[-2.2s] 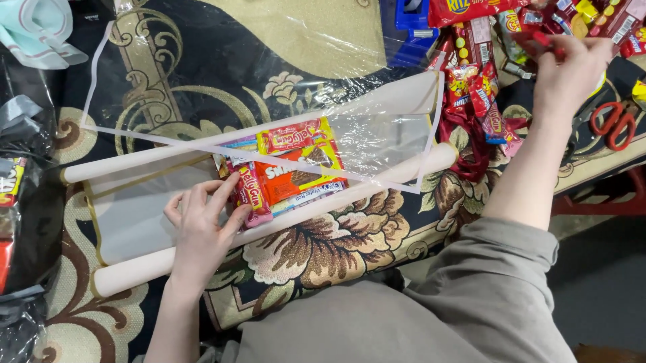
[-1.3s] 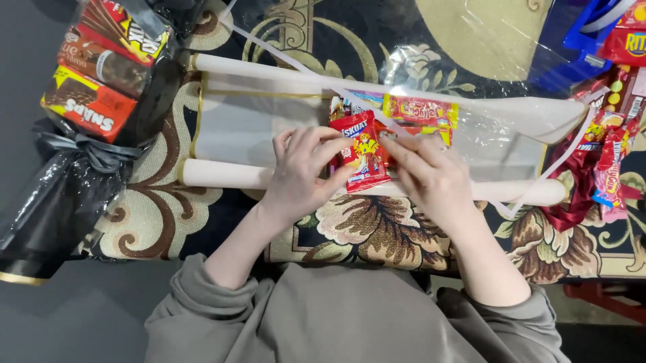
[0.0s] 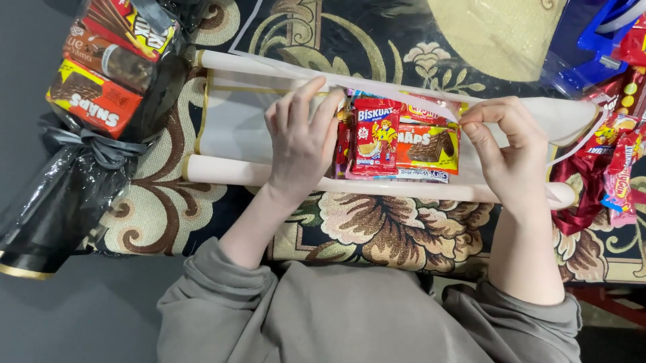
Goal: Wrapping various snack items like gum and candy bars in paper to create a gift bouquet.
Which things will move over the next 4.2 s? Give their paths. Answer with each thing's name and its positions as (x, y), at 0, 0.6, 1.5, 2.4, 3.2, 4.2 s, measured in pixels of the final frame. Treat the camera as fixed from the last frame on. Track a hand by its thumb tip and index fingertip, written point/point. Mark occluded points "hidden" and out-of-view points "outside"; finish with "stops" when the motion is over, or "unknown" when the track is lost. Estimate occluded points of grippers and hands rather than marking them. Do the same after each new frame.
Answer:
clear cellophane sheet with pale pink border: (414, 58) (413, 64) (406, 60) (410, 60) (396, 141) (389, 135)
left hand: (335, 115)/(340, 97) (388, 160)/(386, 124) (369, 146)/(371, 112) (369, 150)/(377, 127) (318, 250)/(325, 233) (359, 203)/(371, 187)
right hand: (467, 121)/(468, 124) (449, 119)/(431, 118) (405, 114)/(402, 111) (445, 107)/(440, 107) (424, 222)/(411, 215) (383, 101)/(361, 82)

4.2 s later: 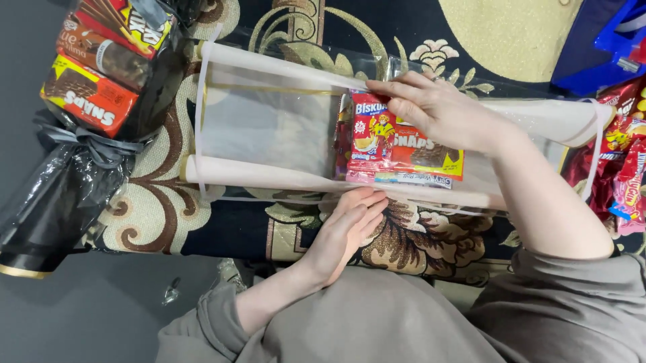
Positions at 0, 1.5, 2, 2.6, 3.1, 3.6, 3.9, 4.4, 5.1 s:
left hand: (363, 208)/(376, 190) (354, 193)/(370, 180) (342, 220)/(342, 226) (376, 185)/(379, 151) (366, 177)/(384, 155) (350, 198)/(363, 175) (374, 154)/(380, 145) (365, 183)/(375, 157) (345, 213)/(351, 190)
right hand: (392, 104)/(369, 82) (382, 137)/(361, 97) (392, 122)/(381, 87) (395, 113)/(385, 79) (388, 118)/(382, 85) (389, 124)/(382, 80) (391, 118)/(385, 79) (387, 120)/(384, 91) (386, 119)/(377, 83)

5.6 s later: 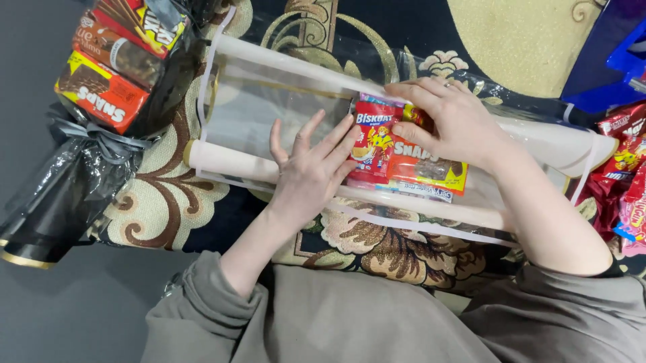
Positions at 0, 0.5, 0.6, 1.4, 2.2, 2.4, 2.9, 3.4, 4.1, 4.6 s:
red Biskuat biscuit packet: (372, 141) (372, 139) (371, 140) (375, 136) (375, 136) (375, 135) (374, 133) (373, 134) (366, 147) (358, 181)
stack of snack packets with orange Snaps pack: (408, 151) (405, 150) (405, 150) (408, 147) (409, 147) (409, 145) (408, 143) (410, 147) (402, 159) (402, 197)
clear cellophane sheet with pale pink border: (396, 144) (396, 143) (396, 143) (398, 140) (397, 142) (397, 141) (391, 138) (391, 142) (380, 154) (372, 169)
white wrapping paper with gold edge: (391, 145) (390, 144) (390, 144) (392, 143) (394, 143) (392, 142) (388, 140) (386, 141) (375, 153) (371, 160)
left hand: (357, 158)/(359, 128) (345, 149)/(344, 131) (348, 149)/(344, 139) (380, 214)/(394, 194) (356, 226)/(361, 194) (355, 220)/(360, 190) (347, 209)/(354, 184) (330, 193)/(351, 173) (314, 194)/(343, 179) (285, 187)/(335, 176)
right hand: (393, 127)/(386, 89) (398, 126)/(395, 87) (398, 128)/(397, 88) (417, 103)/(402, 75) (425, 84)/(397, 81) (414, 85)/(388, 92) (402, 77)/(388, 94) (411, 61)/(389, 98) (399, 90)/(391, 118) (408, 145)/(385, 146)

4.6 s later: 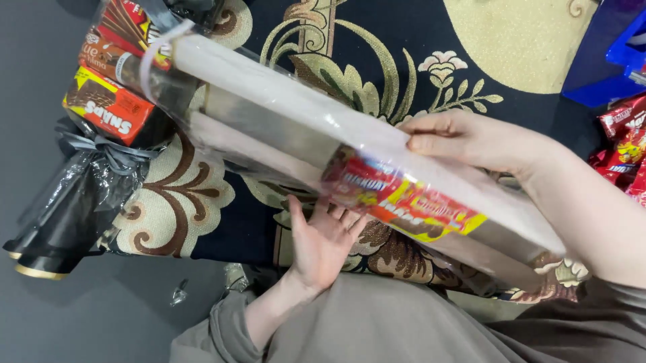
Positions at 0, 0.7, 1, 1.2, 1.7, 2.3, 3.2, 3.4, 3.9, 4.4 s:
clear cellophane sheet with pale pink border: (376, 173) (358, 221) (349, 209) (375, 171) (395, 157) (405, 153) (410, 164) stops
white wrapping paper with gold edge: (373, 164) (352, 228) (341, 217) (369, 175) (395, 163) (404, 161) (408, 171) stops
left hand: (290, 194)/(339, 181) (338, 178)/(365, 190) (350, 203)/(364, 221) (350, 218)/(354, 238) (371, 219)/(396, 148) (378, 212)/(409, 133) (381, 216)/(406, 141) (379, 215)/(408, 143) stops
right hand: (410, 149)/(387, 151) (399, 316)/(383, 204) (393, 279)/(386, 194) (397, 253)/(404, 158) (381, 216)/(396, 121) (436, 131)/(422, 108) (422, 144)/(419, 135) (469, 149)/(463, 136) (479, 160)/(485, 143) (471, 153)/(478, 147)

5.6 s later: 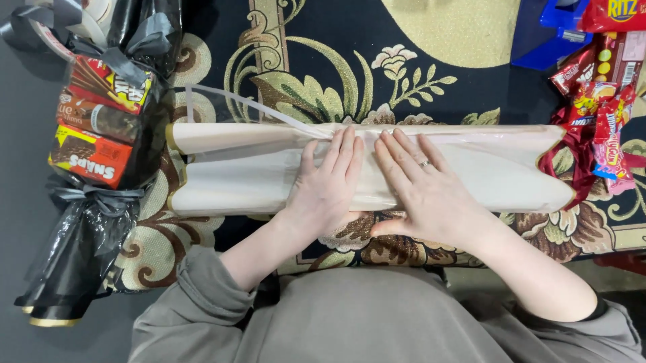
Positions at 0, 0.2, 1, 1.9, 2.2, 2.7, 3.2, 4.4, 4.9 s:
clear cellophane sheet with pale pink border: (368, 164) (368, 168) (356, 168) (361, 168) (363, 172) (372, 170) (366, 169) (367, 171) (368, 173)
left hand: (363, 214)/(360, 143) (359, 211)/(359, 144) (285, 127)/(292, 134) (163, 127)/(169, 133) (376, 238)/(372, 147) (376, 219)/(374, 152) (379, 217)/(374, 150) (371, 203)/(372, 152) (378, 210)/(374, 154)
right hand: (368, 233)/(380, 143) (362, 227)/(377, 145) (357, 221)/(373, 142) (357, 222)/(372, 144) (358, 223)/(373, 143) (394, 220)/(391, 160) (401, 205)/(404, 196) (394, 208)/(396, 206) (391, 205)/(391, 202)

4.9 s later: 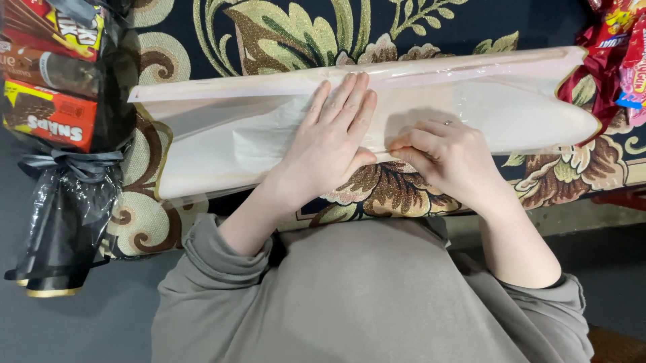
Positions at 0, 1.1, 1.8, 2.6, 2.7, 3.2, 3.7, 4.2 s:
clear cellophane sheet with pale pink border: (368, 118) (369, 115) (354, 116) (365, 115) (366, 116) (369, 116) (358, 122) (359, 120)
white wrapping paper with gold edge: (368, 120) (369, 117) (354, 119) (366, 118) (366, 119) (369, 118) (358, 125) (359, 124)
left hand: (380, 158)/(374, 95) (377, 157)/(372, 92) (311, 169)/(295, 162) (343, 145)/(358, 106) (377, 139)/(381, 94) (382, 138)/(376, 91) (378, 139)/(374, 93) (376, 136)/(373, 92)
right hand: (394, 152)/(394, 148) (374, 160)/(378, 79) (378, 154)/(372, 86) (376, 154)/(371, 92) (375, 155)/(371, 92) (402, 134)/(404, 69) outside outside

